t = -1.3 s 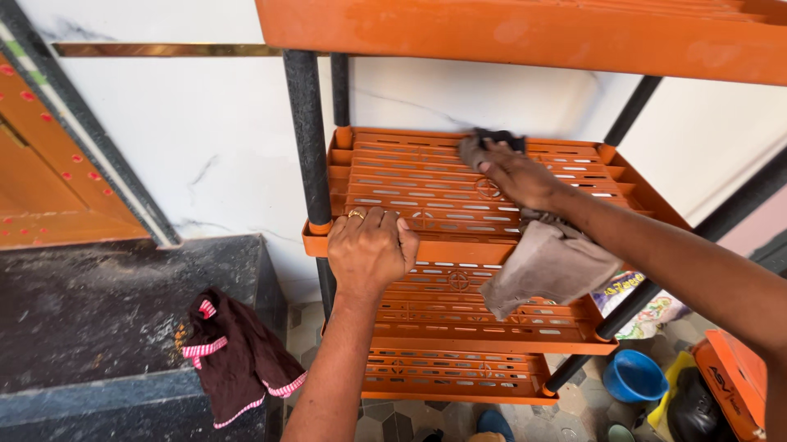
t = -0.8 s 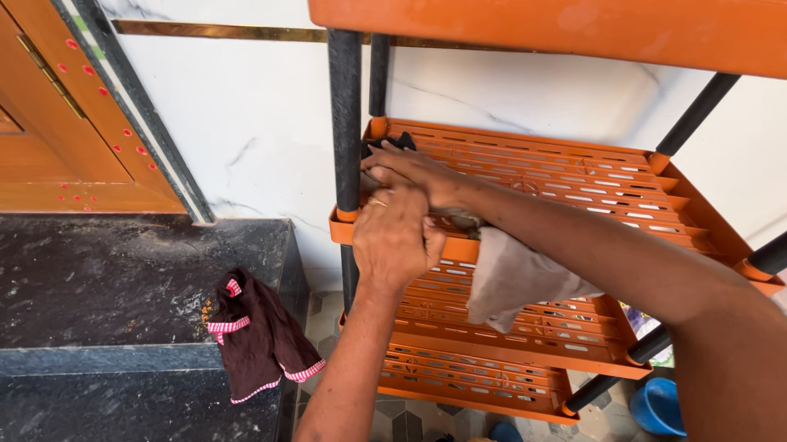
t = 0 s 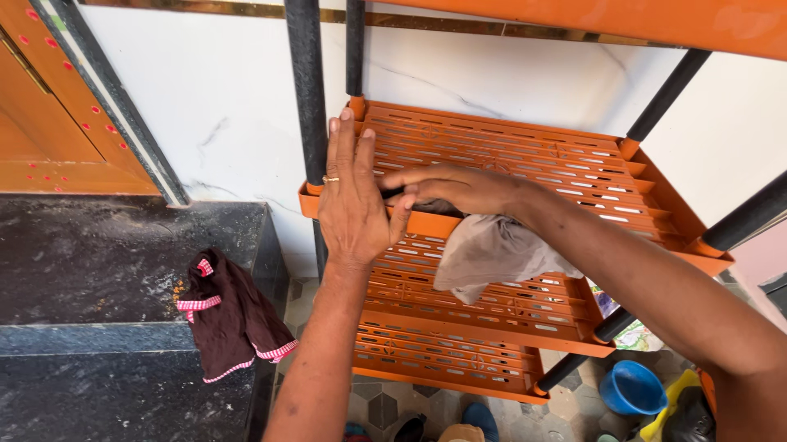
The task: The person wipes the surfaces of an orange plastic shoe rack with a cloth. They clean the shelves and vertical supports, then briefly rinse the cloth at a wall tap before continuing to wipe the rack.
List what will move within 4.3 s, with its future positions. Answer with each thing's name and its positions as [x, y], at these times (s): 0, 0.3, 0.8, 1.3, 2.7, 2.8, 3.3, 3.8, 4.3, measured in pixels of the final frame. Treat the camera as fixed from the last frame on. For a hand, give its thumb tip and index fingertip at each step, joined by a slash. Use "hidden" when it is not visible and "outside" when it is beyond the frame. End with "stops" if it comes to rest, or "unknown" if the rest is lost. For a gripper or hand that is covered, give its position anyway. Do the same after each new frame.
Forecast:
grey-beige and black cleaning cloth: [492, 249] [492, 250] [541, 231] [517, 226] [622, 242] [618, 242] [597, 208] [607, 196] [658, 240]
left hand: [417, 188]/[365, 127] [395, 177]/[368, 129] [389, 188]/[379, 136] [396, 182]/[392, 164] [412, 175]/[380, 189] stops
right hand: [407, 189]/[387, 184] [419, 197]/[393, 192] [556, 201]/[529, 186] [409, 135]/[402, 109] [610, 174]/[615, 179] [603, 176]/[612, 172] [447, 173]/[441, 143] [508, 202]/[489, 212] [626, 201]/[612, 181]

